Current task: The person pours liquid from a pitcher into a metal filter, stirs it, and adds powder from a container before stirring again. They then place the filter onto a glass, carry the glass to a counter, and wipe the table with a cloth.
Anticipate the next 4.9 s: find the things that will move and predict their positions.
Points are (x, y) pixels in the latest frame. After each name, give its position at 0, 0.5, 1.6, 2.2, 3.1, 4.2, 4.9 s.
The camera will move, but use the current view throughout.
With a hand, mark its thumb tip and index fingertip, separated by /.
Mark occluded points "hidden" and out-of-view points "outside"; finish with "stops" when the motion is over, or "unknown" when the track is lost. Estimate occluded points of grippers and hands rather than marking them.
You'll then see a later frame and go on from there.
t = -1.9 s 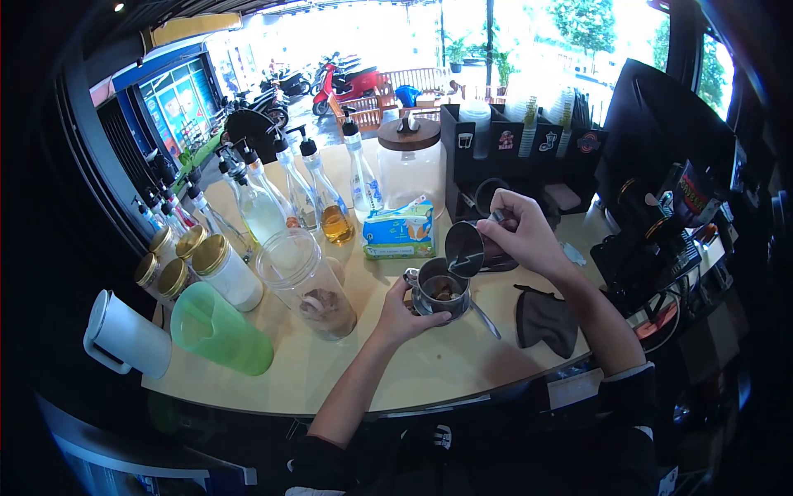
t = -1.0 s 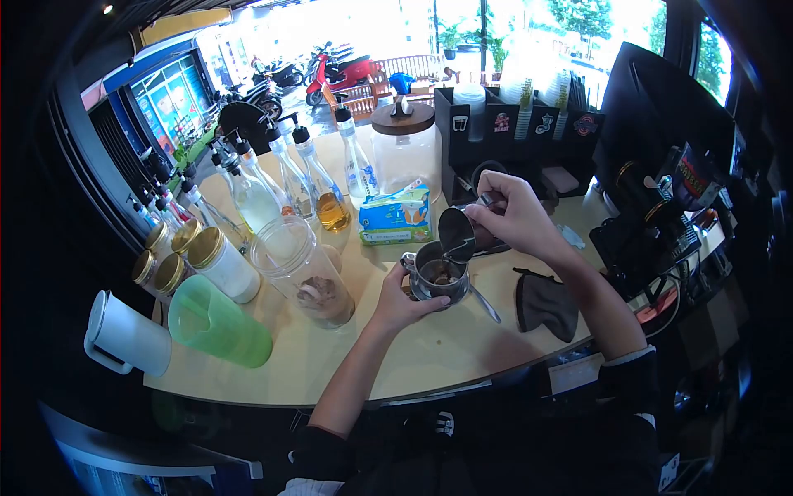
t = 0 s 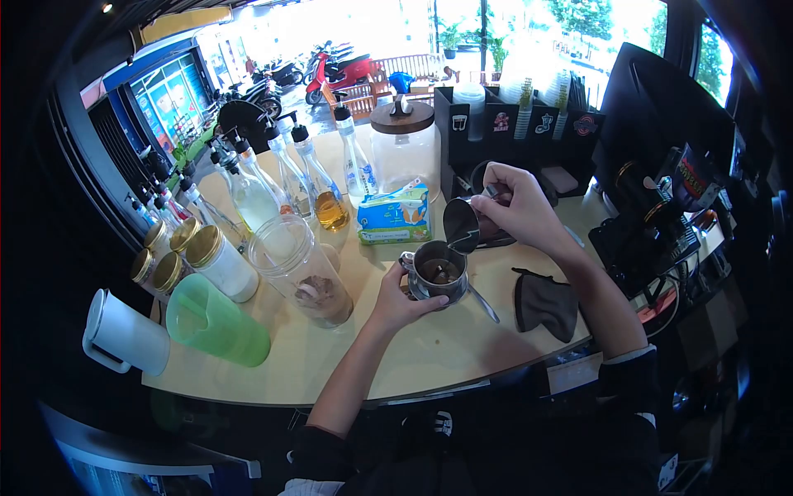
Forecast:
small steel pitcher: (476, 224) (469, 217) (473, 217) (469, 220) (478, 215) (482, 224) (453, 222)
left hand: (446, 298)/(426, 260) (447, 298)/(428, 259) (447, 297)/(428, 258) (446, 298)/(428, 257) (447, 292)/(427, 236) stops
right hand: (474, 198)/(501, 195) (467, 188)/(490, 186) (471, 188)/(495, 185) (465, 191)/(490, 189) (475, 182)/(500, 184) (478, 191)/(506, 193) (454, 190)/(480, 191)

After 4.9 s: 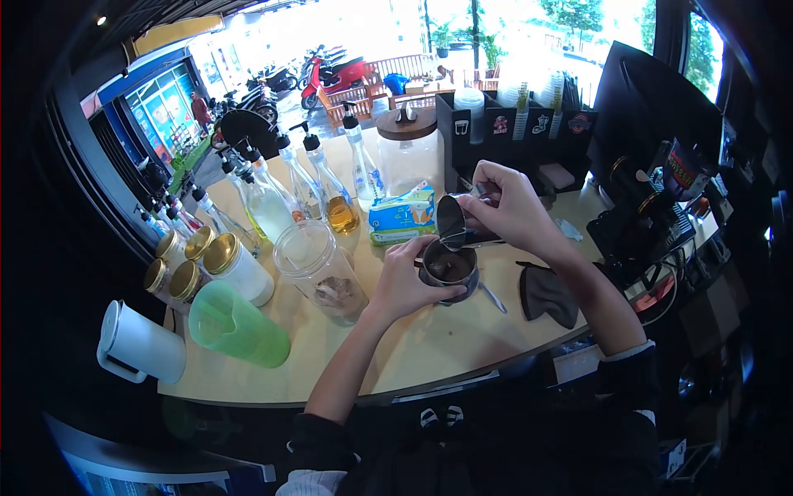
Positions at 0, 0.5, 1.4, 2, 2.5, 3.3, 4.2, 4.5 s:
small steel pitcher: (466, 222) (486, 213) (524, 224) (518, 236) (528, 228) stops
metal coffee filter cup: (449, 267) (451, 262) (443, 255) (439, 243) (443, 251) stops
metal spoon: (491, 294) (491, 294) (491, 294) (491, 294) (490, 293) (487, 252) (490, 263) (487, 266)
left hand: (460, 288)/(437, 239) (463, 284)/(438, 235) (456, 274)/(429, 226) (454, 263)/(423, 215) (453, 274)/(433, 223) (458, 277)/(446, 223) (448, 279)/(443, 222) (447, 278)/(444, 219)
right hand: (463, 193)/(486, 193) (473, 188)/(496, 187) (522, 195)/(533, 202) (531, 222)/(532, 225) (499, 295)/(489, 291) (482, 255)/(478, 245) (488, 269)/(481, 261) (488, 275)/(480, 263)

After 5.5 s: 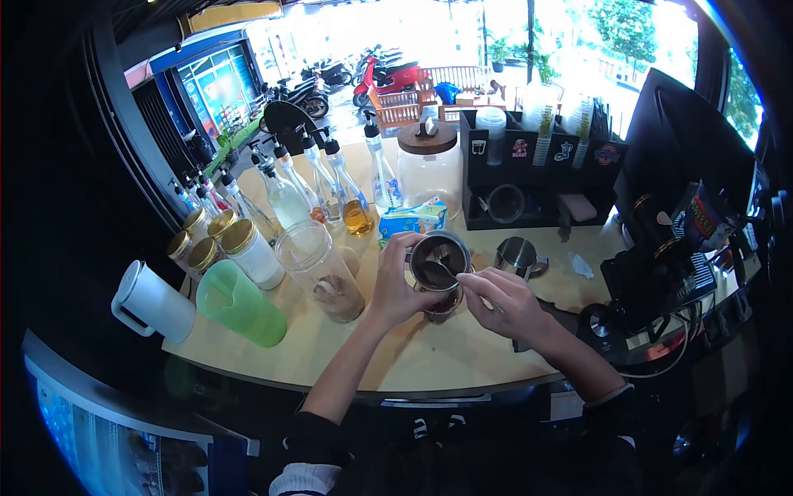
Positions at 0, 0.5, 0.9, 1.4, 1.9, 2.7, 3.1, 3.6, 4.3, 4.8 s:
metal spoon: (461, 280) (447, 285) (456, 296) (455, 284) (456, 290) (460, 294) (463, 296) (465, 296) (461, 299) (455, 300)

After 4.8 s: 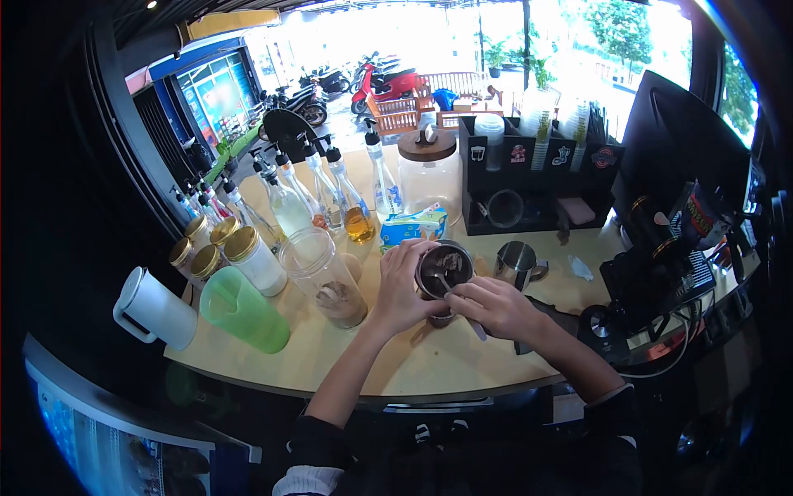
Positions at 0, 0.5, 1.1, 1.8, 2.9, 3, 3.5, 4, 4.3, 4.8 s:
metal spoon: (458, 303) (466, 295) (480, 270) (472, 261) (465, 246) (457, 256) (453, 255) (450, 256) (451, 258) (457, 261)
right hand: (467, 307)/(452, 290) (466, 298)/(453, 285) (468, 280)/(459, 278) (468, 267)/(459, 267) (459, 256)/(455, 257) (458, 260)/(453, 258) (454, 264)/(452, 264) (452, 270)/(447, 270) stops

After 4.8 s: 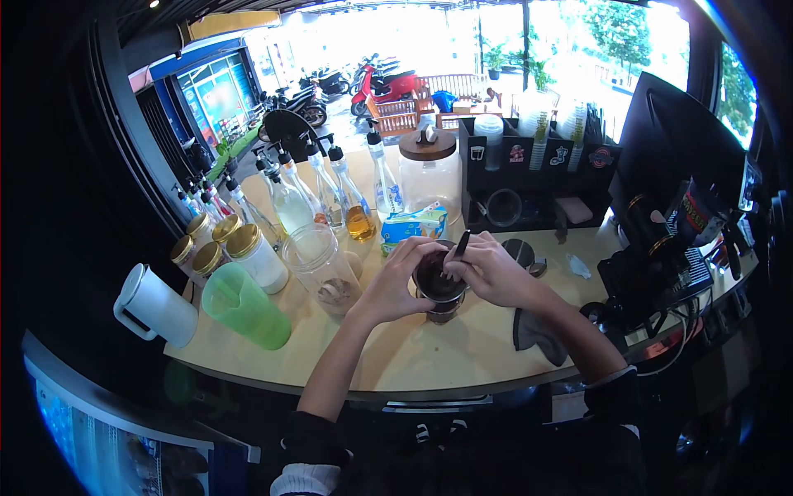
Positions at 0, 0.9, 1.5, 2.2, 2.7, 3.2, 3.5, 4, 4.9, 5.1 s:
metal spoon: (457, 255) (464, 256) (462, 245) (456, 247) (456, 249) (452, 261) (454, 254) (460, 248) (441, 257) (434, 263)

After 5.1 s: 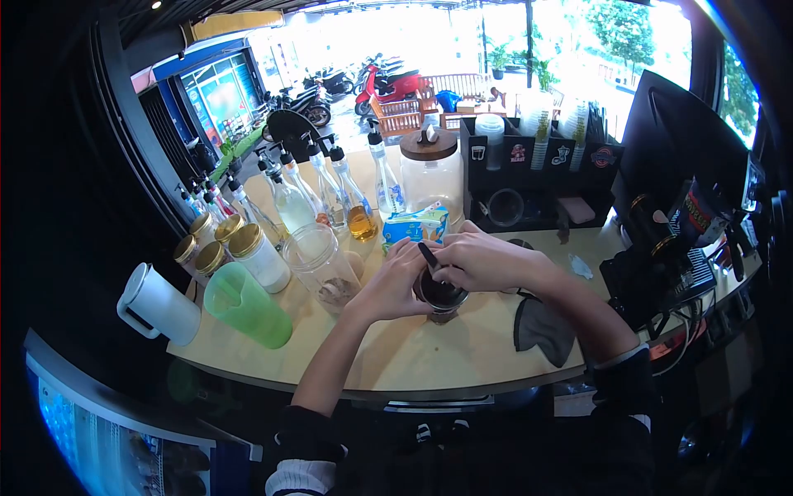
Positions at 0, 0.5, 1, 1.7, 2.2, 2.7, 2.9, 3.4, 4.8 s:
small steel pitcher: (520, 249) (520, 249) (520, 249) (520, 249) (520, 249) (520, 249) (520, 249) (531, 260) (405, 221)
metal spoon: (432, 263) (433, 260) (449, 249) (472, 244) (474, 254) (421, 256) (412, 252) (406, 251) (401, 253)
left hand: (436, 304)/(442, 246) (440, 304)/(443, 248) (439, 302)/(442, 247) (442, 300)/(426, 249) (448, 297)/(429, 249) (437, 261)/(435, 255) (425, 252)/(425, 252) (416, 247)/(415, 242) (413, 250)/(413, 245)
right hand: (443, 269)/(443, 270) (439, 275)/(437, 274) (449, 265)/(444, 264) (469, 234)/(467, 240) (467, 247)/(470, 253) (473, 257)/(477, 243) (534, 239)/(539, 232) (535, 253)/(533, 262) (460, 220)/(479, 217)

